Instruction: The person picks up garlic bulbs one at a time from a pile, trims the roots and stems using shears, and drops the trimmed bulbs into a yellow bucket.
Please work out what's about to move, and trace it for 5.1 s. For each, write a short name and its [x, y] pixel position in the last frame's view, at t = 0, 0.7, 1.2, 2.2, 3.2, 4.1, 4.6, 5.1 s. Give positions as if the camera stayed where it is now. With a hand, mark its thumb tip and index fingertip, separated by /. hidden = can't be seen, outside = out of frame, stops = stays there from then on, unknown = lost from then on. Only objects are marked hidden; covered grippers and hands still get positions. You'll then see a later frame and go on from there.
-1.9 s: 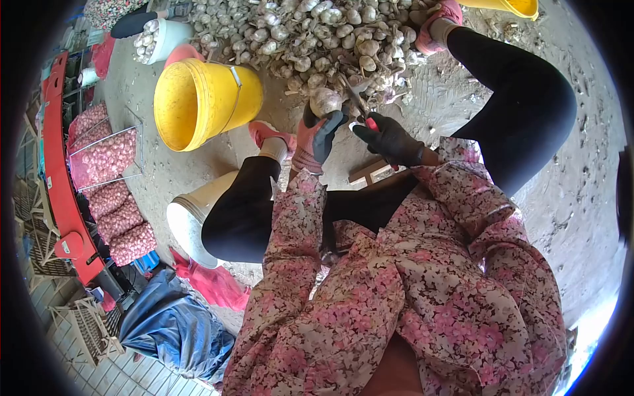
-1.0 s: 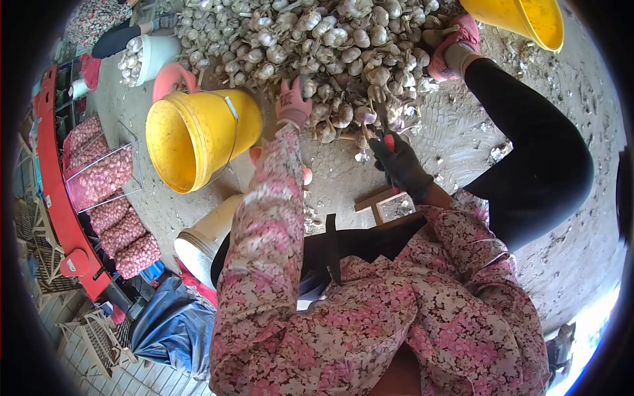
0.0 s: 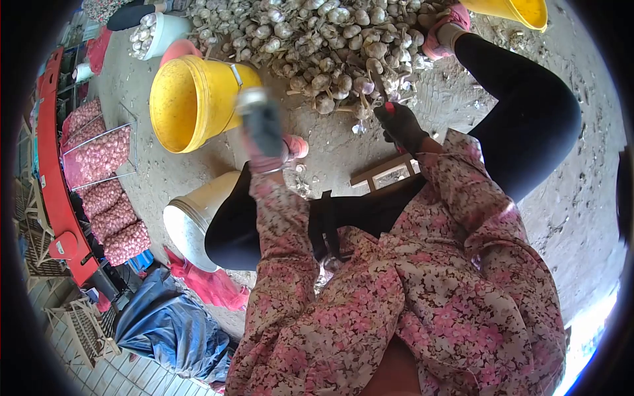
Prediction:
red-handled shears: [383, 95] [373, 90] [366, 106] [370, 124] [368, 120] [417, 87] [395, 94] [365, 101]
garlic bulb: [322, 82] [322, 71] [331, 94] [336, 117] [317, 110] hidden hidden hidden
garlic bulb: hidden hidden hidden [363, 86] [363, 86] [367, 84] [349, 84] [336, 90]
left hand: [252, 102]/[260, 92] [328, 76]/[312, 69] [340, 108]/[323, 88] [348, 127]/[335, 107] [311, 117]/[320, 104] [369, 94]/[369, 82] [361, 97]/[358, 83] [354, 102]/[335, 83]
right hand: [376, 109]/[381, 119] [371, 106]/[381, 97] [377, 125]/[383, 91] [379, 140]/[380, 115] [361, 142]/[367, 145] [400, 91]/[396, 104] [394, 110]/[406, 89] [371, 119]/[378, 88]

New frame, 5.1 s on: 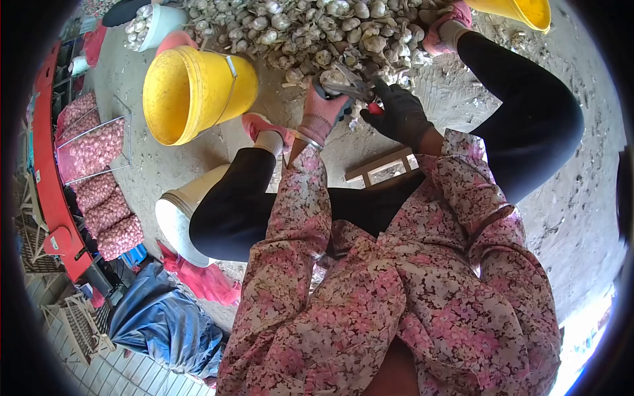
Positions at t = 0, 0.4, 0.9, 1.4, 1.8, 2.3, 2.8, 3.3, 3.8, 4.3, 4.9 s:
red-handled shears: [363, 94] [368, 97] [370, 107] [411, 81] [393, 84] [367, 95] [366, 115] [397, 73] [392, 83] [364, 105] [383, 99]
garlic bulb: [333, 82] [342, 91] [335, 89] [169, 104] hidden hidden hidden hidden hidden hidden hidden
garlic bulb: hidden hidden hidden [342, 78] [340, 74] [339, 81] [339, 113] [193, 78] hidden hidden hidden
garlic bulb: hidden hidden hidden [357, 106] [357, 106] [357, 106] [357, 106] [357, 106] [355, 98] [338, 93] [353, 99]
left hand: [351, 94]/[332, 75] [356, 104]/[346, 93] [325, 94]/[333, 84] [227, 79]/[235, 74] [345, 78]/[349, 75] [350, 93]/[328, 70] [352, 121]/[335, 104] [221, 83]/[224, 73] [367, 107]/[354, 90] [352, 108]/[331, 85] [361, 115]/[355, 108]
right hand: [368, 113]/[377, 81] [384, 112]/[385, 105] [364, 129]/[368, 127] [394, 88]/[391, 99] [378, 93]/[379, 101] [379, 109]/[386, 78] [380, 127]/[381, 108] [383, 84]/[383, 92] [385, 98]/[395, 90] [371, 123]/[378, 94] [390, 111]/[394, 108]

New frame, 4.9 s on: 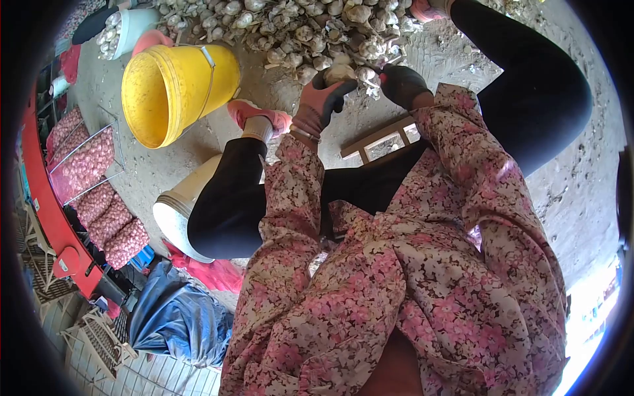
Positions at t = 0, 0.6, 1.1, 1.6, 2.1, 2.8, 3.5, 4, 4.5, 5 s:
red-handled shears: [372, 71] [374, 78] [389, 64] [379, 54] [374, 58] [355, 91] [365, 62] [362, 63] [346, 75] [348, 84]
garlic bulb: [340, 75] [350, 76] [181, 99] hidden hidden hidden hidden hidden hidden hidden
garlic bulb: hidden hidden [323, 61] [323, 61] [318, 58] [324, 83] [138, 107] hidden hidden hidden
garlic bulb: [306, 74] [306, 74] [306, 74] [306, 74] [306, 74] [306, 74] [306, 74] [305, 74] [308, 59] [315, 72]
left hand: [350, 91]/[344, 83] [316, 66]/[340, 56] [169, 85]/[178, 84] [263, 64]/[259, 60] [326, 63]/[302, 56] [340, 94]/[324, 77] [194, 84]/[204, 77] [296, 69]/[301, 72] [329, 74]/[314, 50] [296, 80]/[302, 62]
right hand: [381, 83]/[386, 80] [363, 101]/[367, 106] [370, 79]/[373, 90] [361, 64]/[365, 76] [360, 69]/[363, 76] [365, 106]/[369, 89] [353, 78]/[360, 88] [355, 81]/[363, 79] [349, 97]/[358, 60] [349, 101]/[354, 85]

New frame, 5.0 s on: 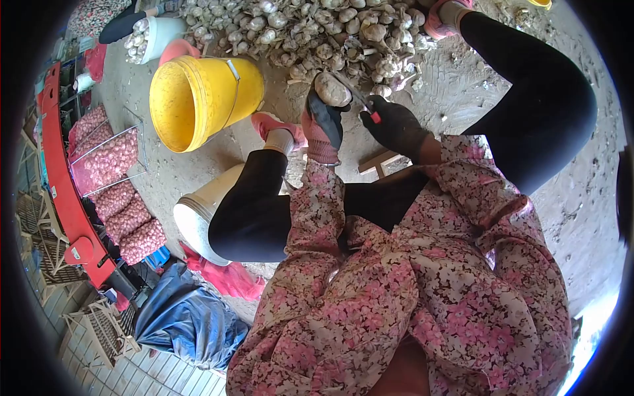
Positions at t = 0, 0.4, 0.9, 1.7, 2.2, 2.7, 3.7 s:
red-handled shears: [363, 101] [376, 87] [415, 70] [371, 88] [376, 90] [378, 93] [418, 62]
garlic bulb: [332, 89] [286, 96] hidden hidden hidden hidden hidden
garlic bulb: hidden hidden [377, 31] [341, 76] [352, 89] [347, 79] hidden
left hand: [314, 97]/[320, 80] [269, 102]/[282, 94] [373, 27]/[377, 28] [354, 92]/[333, 69] [358, 99]/[350, 85] [325, 85]/[339, 72] [377, 61]/[368, 51]
right hand: [363, 118]/[368, 102] [369, 102]/[375, 111] [397, 73]/[394, 86] [379, 107]/[387, 77] [385, 101]/[387, 98] [372, 126]/[373, 111] [401, 70]/[399, 74]

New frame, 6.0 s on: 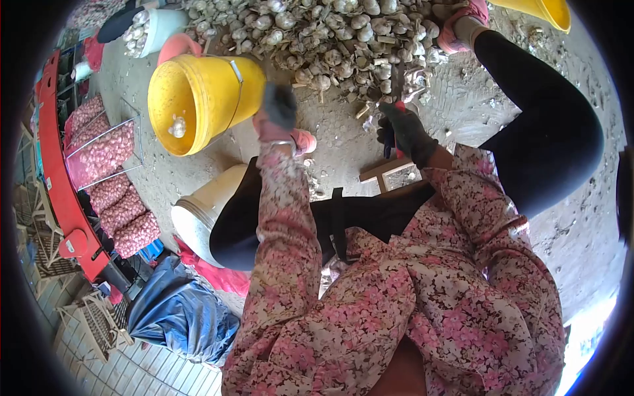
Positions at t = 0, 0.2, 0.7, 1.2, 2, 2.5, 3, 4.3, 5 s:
red-handled shears: [399, 93] [394, 93] [370, 98] [383, 111] [362, 110] [381, 89] [365, 104] [358, 117] [359, 126]
garlic bulb: [320, 83] [321, 80] [337, 87] [308, 102] [211, 105] hidden hidden hidden hidden
garlic bulb: hidden hidden hidden hidden hidden hidden [336, 94] [327, 111] [330, 115]
left hand: [290, 91]/[284, 88] [326, 83]/[325, 81] [342, 93]/[337, 80] [311, 112]/[311, 93] [205, 127]/[203, 106] [300, 69]/[298, 70] [338, 101]/[319, 83] [315, 107]/[328, 102] [351, 125]/[322, 105]
right hand: [383, 101]/[383, 112] [379, 101]/[380, 110] [375, 117]/[384, 89] [374, 134]/[382, 118] [350, 126]/[350, 133] [368, 99]/[369, 107] [359, 123]/[368, 113] [352, 138]/[358, 121] [369, 145]/[375, 107]

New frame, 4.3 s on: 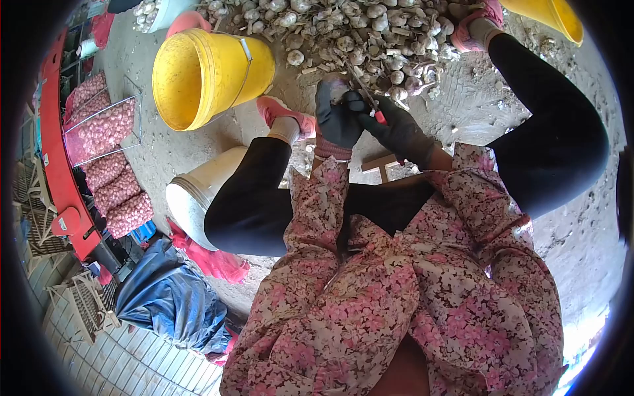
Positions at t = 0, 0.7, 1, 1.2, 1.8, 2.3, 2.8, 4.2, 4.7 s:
red-handled shears: [369, 101] [370, 110] [378, 113] [387, 114] [410, 75] [395, 71] [379, 96] [409, 98] [418, 83]
garlic bulb: [339, 91] [341, 97] [350, 108] [367, 101] hidden hidden hidden hidden hidden
garlic bulb: hidden hidden hidden hidden [357, 53] [359, 43] [361, 103] [349, 89] [178, 87]
left hand: [327, 86]/[341, 81] [361, 109]/[333, 87] [365, 120]/[345, 100] [374, 116]/[361, 93] [347, 45]/[354, 52] [341, 78]/[340, 67] [370, 114]/[365, 88] [360, 111]/[356, 92] [338, 62]/[327, 50]
right hand: [362, 121]/[368, 106] [379, 130]/[387, 92] [392, 127]/[394, 114] [389, 119]/[394, 119] [397, 83]/[393, 99] [387, 90]/[394, 82] [385, 121]/[390, 94] [394, 112]/[397, 121] [401, 82]/[396, 93]

